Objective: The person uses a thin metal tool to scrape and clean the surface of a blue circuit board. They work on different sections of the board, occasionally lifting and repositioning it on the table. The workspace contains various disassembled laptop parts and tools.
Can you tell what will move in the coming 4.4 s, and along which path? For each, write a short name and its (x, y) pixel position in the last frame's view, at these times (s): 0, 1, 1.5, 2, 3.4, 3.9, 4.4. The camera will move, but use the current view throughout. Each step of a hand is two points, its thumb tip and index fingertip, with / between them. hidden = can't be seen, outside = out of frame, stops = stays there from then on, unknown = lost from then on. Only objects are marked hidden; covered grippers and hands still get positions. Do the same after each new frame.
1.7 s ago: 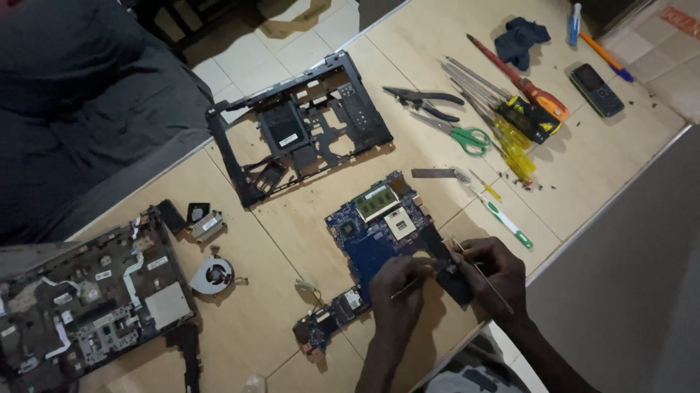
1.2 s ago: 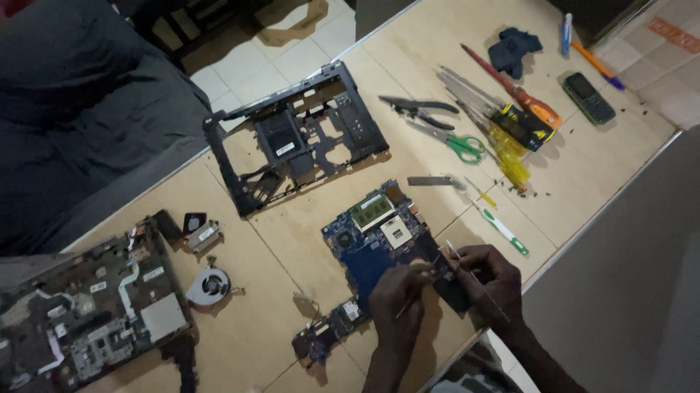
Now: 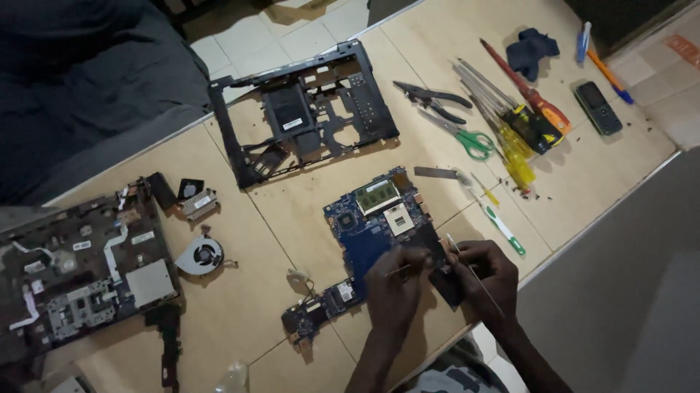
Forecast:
thin silver metal tool: (475, 274) (474, 274) (476, 275) (475, 274) (443, 267) stops
thin brownish metal tool: (402, 269) (409, 259) (410, 257) (401, 255) (357, 260) stops
left hand: (422, 262)/(426, 262) (424, 255)/(426, 255) (420, 262)/(426, 256) (409, 253)/(416, 252) (382, 248)/(380, 248) stops
right hand: (449, 257)/(458, 257) (449, 257)/(456, 254) (450, 257)/(458, 257) (450, 258)/(457, 256) (411, 255)/(412, 254) stops

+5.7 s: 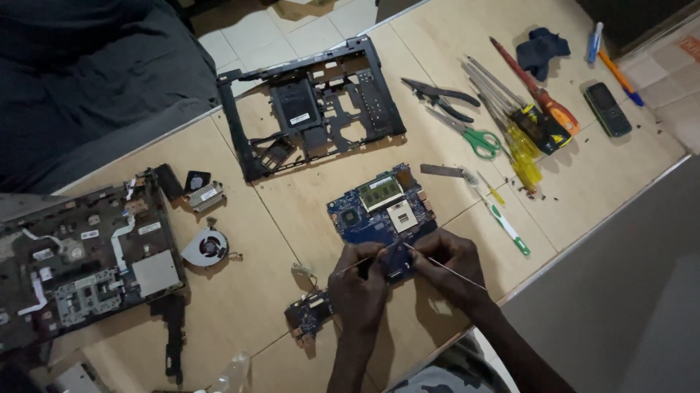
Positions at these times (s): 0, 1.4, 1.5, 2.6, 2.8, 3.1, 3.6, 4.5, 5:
thin silver metal tool: (444, 266) (445, 267) (445, 268) (448, 221) (446, 228) (445, 234) (447, 237) (455, 235) (455, 238)
right hand: (408, 256)/(413, 255) (407, 257)/(415, 257) (407, 256)/(414, 256) (409, 236)/(416, 232) (409, 240)/(415, 238) (409, 239)/(416, 236) (412, 238)/(414, 239) (416, 231)/(422, 234) (419, 235)/(425, 238)

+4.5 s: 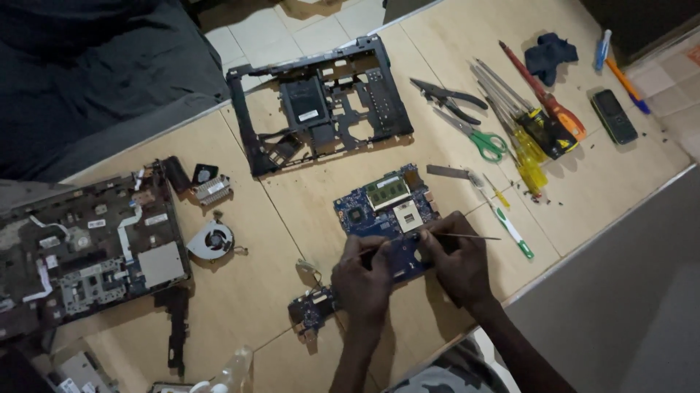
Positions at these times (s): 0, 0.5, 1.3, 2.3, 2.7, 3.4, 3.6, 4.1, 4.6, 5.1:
thin silver metal tool: (460, 236) (461, 239) (464, 245) (456, 250) (468, 248) (478, 231) (480, 225) (476, 228) (474, 232) (474, 240)
thin brownish metal tool: (366, 251) (366, 253) (365, 252) (361, 251) (381, 244) stops
left hand: (387, 241)/(384, 242) (392, 241)/(386, 243) (393, 241)/(386, 245) (387, 240)/(380, 244) (411, 233)/(403, 236) (408, 231)/(402, 231) (408, 232)/(401, 234) stops
right hand: (422, 231)/(428, 234) (425, 235)/(431, 238) (430, 233)/(439, 239) (429, 233)/(438, 237) (432, 233)/(441, 236) (442, 223)/(449, 225) (444, 221)/(451, 222) (440, 223)/(446, 226) (442, 225)/(449, 228) (442, 228)/(448, 232)

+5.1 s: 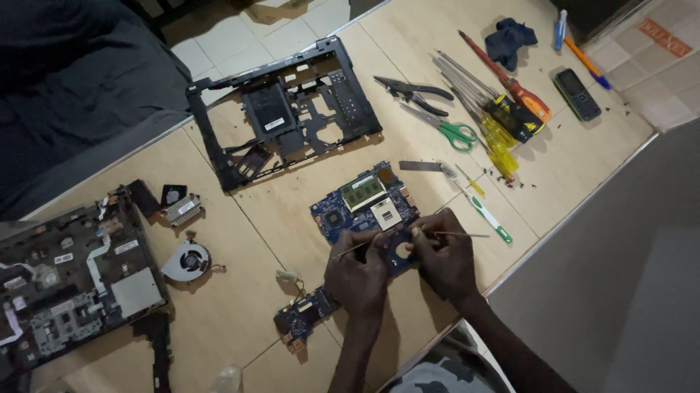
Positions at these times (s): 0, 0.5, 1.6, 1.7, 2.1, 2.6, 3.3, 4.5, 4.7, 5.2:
thin silver metal tool: (450, 234) (446, 237) (443, 212) (442, 211) (444, 209) (442, 211) (447, 275) (404, 255) (405, 254) (405, 261)
thin brownish metal tool: (355, 247) (356, 248) (359, 247) (357, 248) (357, 248) (357, 247) (321, 301) (340, 303) stops
left hand: (383, 235)/(375, 239) (383, 236)/(375, 238) (385, 238)/(377, 241) (385, 237)/(376, 240) (385, 236)/(378, 239) (383, 236)/(375, 238) (348, 282)/(345, 288) (355, 297)/(354, 293) (356, 293)/(357, 292) (361, 292)/(358, 290)
right hand: (418, 226)/(423, 229) (414, 225)/(420, 230) (411, 214)/(417, 215) (411, 216)/(417, 216) (413, 214)/(418, 215) (408, 214)/(413, 214) (416, 270)/(429, 274) (376, 278)/(377, 274) (380, 277)/(384, 274) (375, 280)/(378, 278)

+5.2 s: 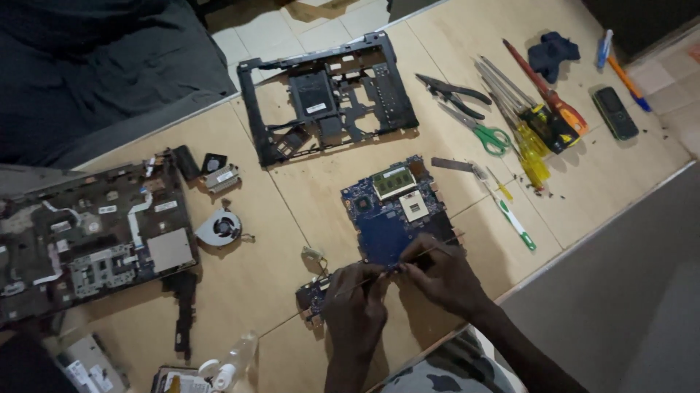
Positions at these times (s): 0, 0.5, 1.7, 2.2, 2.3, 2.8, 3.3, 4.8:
thin silver metal tool: (431, 250) (439, 250) (428, 247) (433, 241) (429, 247) (433, 235) (428, 246) (441, 239)
left hand: (384, 274)/(381, 273) (381, 274)/(384, 272) (376, 273)/(380, 273) (374, 275)/(382, 273) (371, 284)/(380, 273) (373, 271)/(381, 272) stops
right hand: (399, 265)/(402, 264) (410, 262)/(411, 258) (402, 264)/(404, 264) (403, 261)/(408, 261) (401, 266)/(405, 265) (405, 259)/(409, 258) (405, 264)/(406, 262) (412, 259)/(416, 260)

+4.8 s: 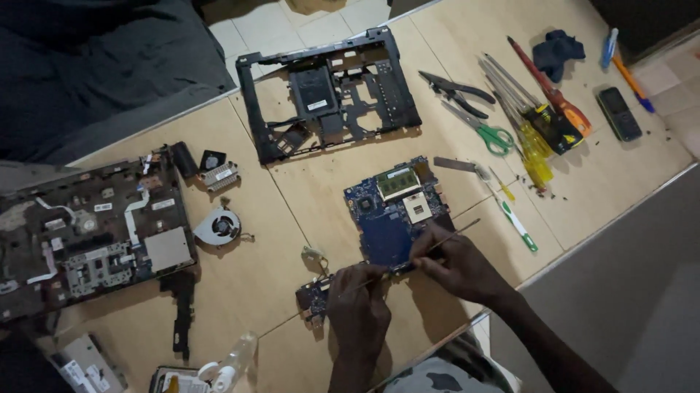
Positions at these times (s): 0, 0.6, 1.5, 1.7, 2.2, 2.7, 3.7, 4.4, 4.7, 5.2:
thin brownish metal tool: (369, 282) (371, 281) (377, 278) (380, 278) (380, 274) (380, 275) (385, 270) stops
left hand: (378, 276)/(383, 275) (378, 277)/(386, 275) (393, 272)/(394, 273) (383, 280)/(394, 273) (387, 275)/(395, 272) (386, 273)/(395, 272) (395, 270)/(400, 267) (390, 284)/(399, 267) (400, 273)/(406, 268) (392, 277)/(405, 270)

